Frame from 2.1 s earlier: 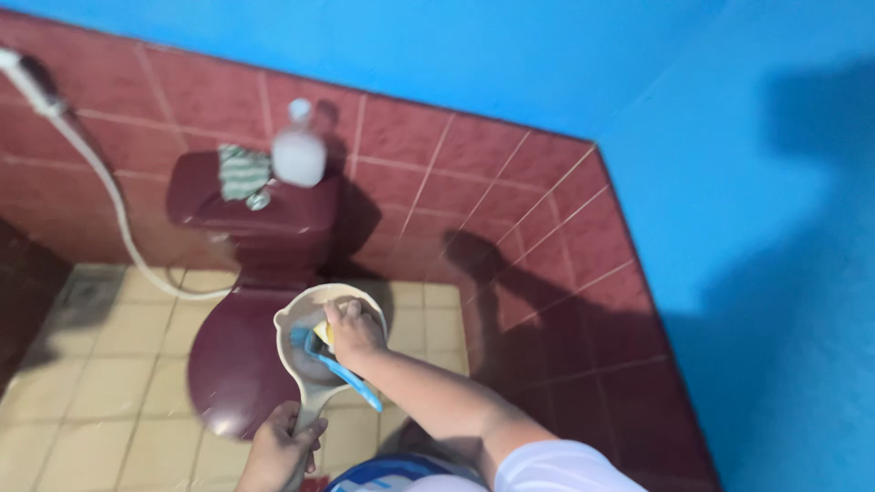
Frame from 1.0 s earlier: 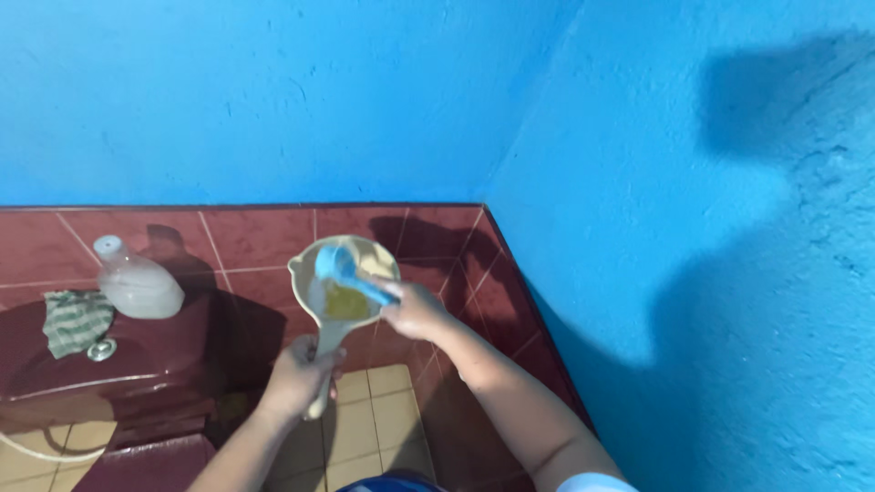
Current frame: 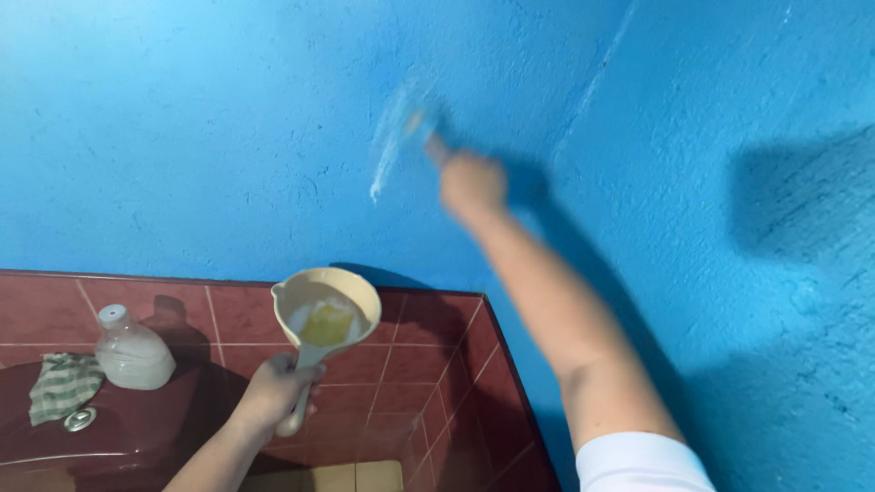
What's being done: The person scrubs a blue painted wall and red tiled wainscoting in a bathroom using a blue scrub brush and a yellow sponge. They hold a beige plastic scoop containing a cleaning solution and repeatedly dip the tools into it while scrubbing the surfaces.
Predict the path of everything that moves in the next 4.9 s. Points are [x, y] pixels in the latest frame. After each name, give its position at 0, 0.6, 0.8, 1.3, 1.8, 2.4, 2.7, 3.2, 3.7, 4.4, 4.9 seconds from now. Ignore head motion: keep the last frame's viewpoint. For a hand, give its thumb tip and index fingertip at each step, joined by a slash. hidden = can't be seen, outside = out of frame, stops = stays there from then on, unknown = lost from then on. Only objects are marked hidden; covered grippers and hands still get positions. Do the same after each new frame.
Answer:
beige plastic scoop: [324, 324] [316, 334] [306, 331] [298, 346] [281, 336] [320, 329] [353, 326] [387, 332] [386, 335] [385, 331] [382, 327]
blue scrub brush: [439, 146] [386, 247] [446, 102] [338, 268] [336, 93] [463, 122] [451, 178] [416, 326] [431, 322] [452, 289] [523, 142]
yellow sponge: [327, 325] [318, 334] [308, 333] [302, 344] [284, 335] [322, 327] [355, 326] [381, 328] [385, 338] [383, 333] [382, 330]
left hand: [319, 367]/[315, 372] [313, 376]/[309, 381] [305, 377]/[302, 382] [301, 383]/[297, 392] [285, 380]/[282, 384] [317, 372]/[311, 374] [352, 366]/[346, 371] [380, 380]/[371, 377] [381, 378]/[374, 382] [377, 370]/[372, 373] [377, 369]/[371, 374]
right hand: [458, 175]/[437, 147] [407, 259]/[378, 240] [451, 133]/[448, 95] [353, 268]/[330, 250] [333, 89]/[340, 102] [466, 148]/[458, 117] [453, 205]/[448, 172] [420, 341]/[410, 331] [437, 331]/[425, 324] [456, 298]/[449, 271] [516, 169]/[524, 136]

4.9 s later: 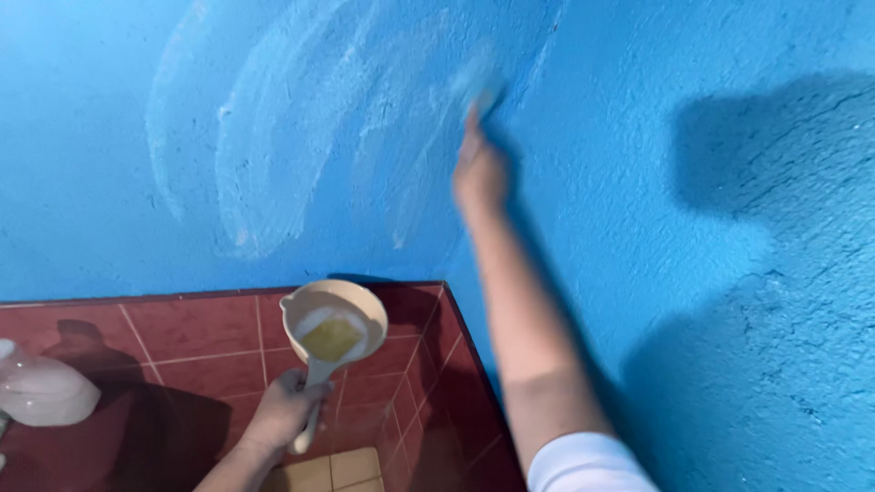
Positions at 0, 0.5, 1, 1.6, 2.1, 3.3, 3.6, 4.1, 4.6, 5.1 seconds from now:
beige plastic scoop: [331, 336] [345, 337] [357, 334] [346, 342] [330, 359] [340, 359] [348, 354] [363, 355] [351, 369] [349, 372]
blue scrub brush: [474, 120] [460, 231] [477, 188] [491, 140] [440, 270] [454, 271] [456, 269] [398, 355] [414, 312] [441, 302]
yellow sponge: [331, 339] [343, 340] [357, 335] [346, 344] [329, 361] [337, 359] [347, 355] [352, 348] [343, 367] [344, 371]
left hand: [328, 384]/[322, 389] [339, 386]/[332, 392] [354, 380]/[346, 384] [345, 388]/[341, 391] [330, 402]/[324, 410] [338, 401]/[333, 404] [347, 396]/[342, 399] [346, 416]/[340, 412] [344, 424]/[339, 421] [344, 426]/[336, 428]
right hand: [468, 151]/[475, 113] [449, 245]/[454, 213] [476, 192]/[485, 178] [476, 159]/[491, 129] [430, 281]/[434, 251] [446, 268]/[460, 249] [445, 271]/[459, 253] [385, 368]/[380, 347] [410, 330]/[407, 306] [434, 301]/[435, 289]

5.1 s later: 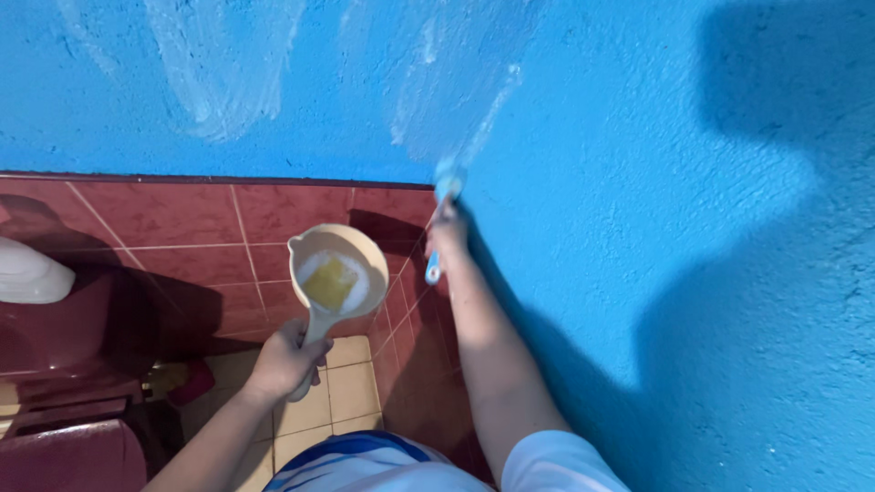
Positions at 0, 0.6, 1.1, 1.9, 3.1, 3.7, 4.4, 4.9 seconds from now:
beige plastic scoop: [335, 284] [326, 288] [316, 282] [291, 265] [318, 307] [336, 210] [297, 220] [192, 273]
blue scrub brush: [443, 213] [430, 225] [347, 243] [330, 283] [284, 266] [310, 174] [263, 191] [143, 247]
yellow sponge: [330, 283] [321, 286] [312, 281] [273, 260] [337, 292] outside outside [141, 73]
left hand: [328, 340]/[320, 339] [318, 345]/[311, 345] [313, 335]/[305, 337] [293, 340]/[280, 333] [307, 369]/[302, 367] [312, 265]/[311, 262] [280, 277]/[275, 279] [183, 326]/[182, 327]
right hand: [435, 212]/[436, 198] [430, 221]/[431, 220] [342, 240]/[336, 223] [333, 295]/[332, 286] [341, 287]/[321, 283] outside outside [156, 71]/[108, 68]

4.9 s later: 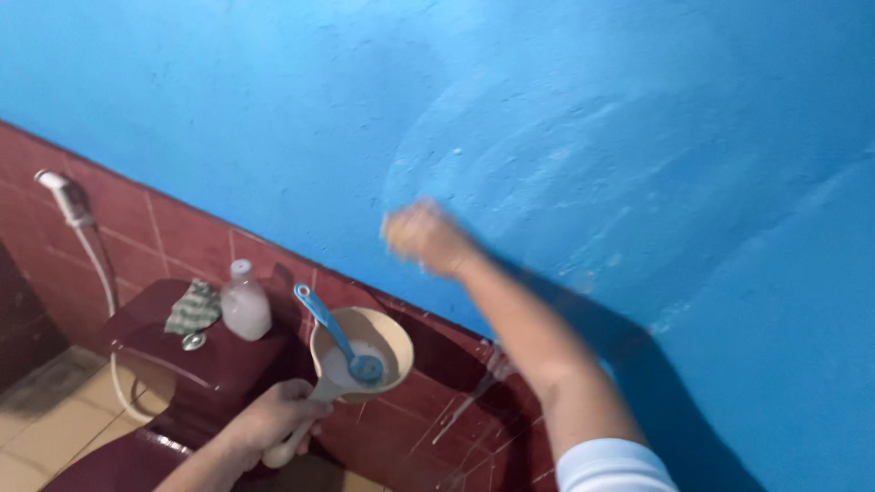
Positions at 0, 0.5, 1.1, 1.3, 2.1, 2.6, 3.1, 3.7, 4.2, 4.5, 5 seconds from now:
beige plastic scoop: [354, 368] [305, 355] [301, 373] [293, 376] [271, 375] [317, 382] [385, 400] [427, 427] [424, 432] [414, 431] [417, 441]
blue scrub brush: [338, 335] [287, 324] [280, 332] [273, 336] [256, 344] [308, 352] [375, 369] [423, 390] [419, 394] [407, 398] [408, 404]
yellow sponge: [401, 231] [336, 208] [313, 387] [304, 382] [283, 264] [485, 344] [427, 323] [566, 384] [554, 373] [477, 338] [566, 392]
left hand: [328, 407]/[324, 408] [277, 396]/[275, 400] [262, 428]/[263, 423] [261, 430]/[261, 424] [238, 436]/[233, 432] [275, 440]/[273, 435] [349, 454]/[345, 451] [388, 477]/[385, 472] [384, 487]/[379, 484] [380, 486]/[374, 483] outside
right hand: [409, 232]/[386, 223] [353, 214]/[332, 184] [319, 399]/[315, 364] [307, 398]/[305, 366] [291, 273]/[285, 261] [480, 353]/[482, 333] [430, 335]/[426, 316] [564, 388]/[563, 393] [558, 377]/[558, 371] [480, 349]/[481, 337] [553, 411]/[556, 409]

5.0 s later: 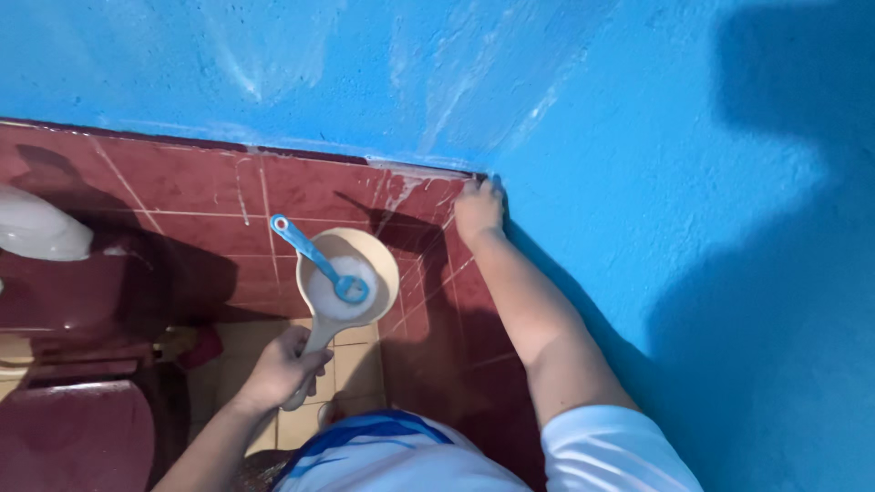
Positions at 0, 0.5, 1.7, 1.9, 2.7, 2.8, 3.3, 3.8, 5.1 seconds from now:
beige plastic scoop: [343, 290] [324, 319] [299, 328] [272, 328] [170, 382] [124, 399] outside outside outside
blue scrub brush: [319, 260] [303, 283] [266, 301] [231, 306] [95, 390] [43, 408] outside outside outside
yellow sponge: [477, 184] [482, 226] [464, 174] [404, 196] [190, 359] [154, 368] outside outside outside
translucent plastic bottle: [38, 227] [38, 227] [38, 227] [38, 227] [38, 227] [38, 227] [20, 216] outside hidden
left hand: [327, 354]/[322, 351] [293, 385]/[289, 378] [292, 407]/[286, 399] [275, 405]/[268, 397] [189, 465]/[183, 457] [147, 484]/[142, 475] outside outside [1, 484]/outside
right hand: [468, 207]/[471, 203] [484, 233]/[490, 224] [457, 174]/[466, 173] [401, 207]/[407, 194] [201, 368]/[193, 345] [154, 350]/[144, 336] outside outside outside

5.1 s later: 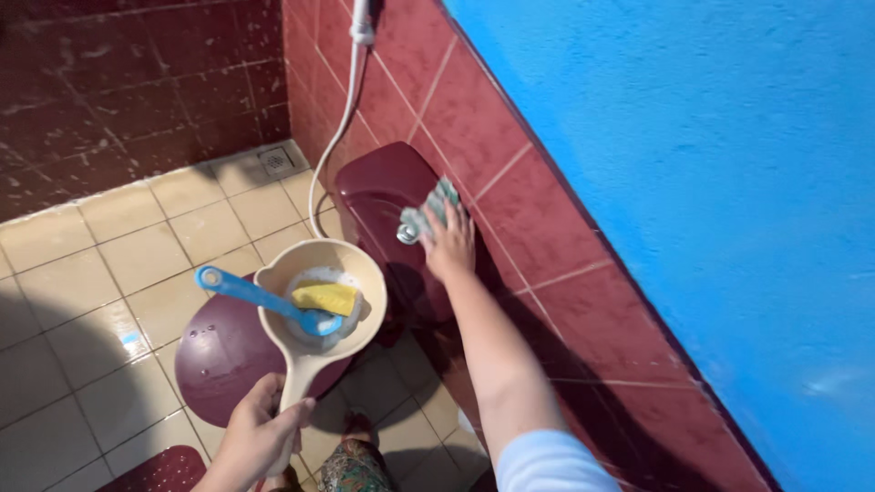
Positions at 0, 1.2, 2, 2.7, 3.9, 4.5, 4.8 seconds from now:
beige plastic scoop: [319, 314] [475, 385] [452, 420] [437, 393] [432, 322] [457, 308] [490, 319]
blue scrub brush: [272, 302] [441, 340] [405, 405] [380, 335] [449, 362] [469, 339] [497, 353]
yellow sponge: [325, 298] [474, 352] [434, 361] [478, 356] [522, 173] [606, 281] [634, 396]
green checkered cloth: [432, 209] [475, 365] [479, 359] [433, 336] [427, 296] [461, 290] [490, 302]
left hand: [307, 402]/[302, 395] [427, 472]/[421, 452] outside/[382, 486] [380, 488]/[377, 465] [413, 407]/[401, 394] [433, 383]/[425, 364] [455, 388]/[448, 370]
right hand: [423, 236]/[426, 206] [498, 380]/[500, 335] [437, 406]/[443, 358] [484, 370]/[486, 339] [526, 201]/[509, 166] [621, 307]/[596, 276] [653, 425]/[628, 386]

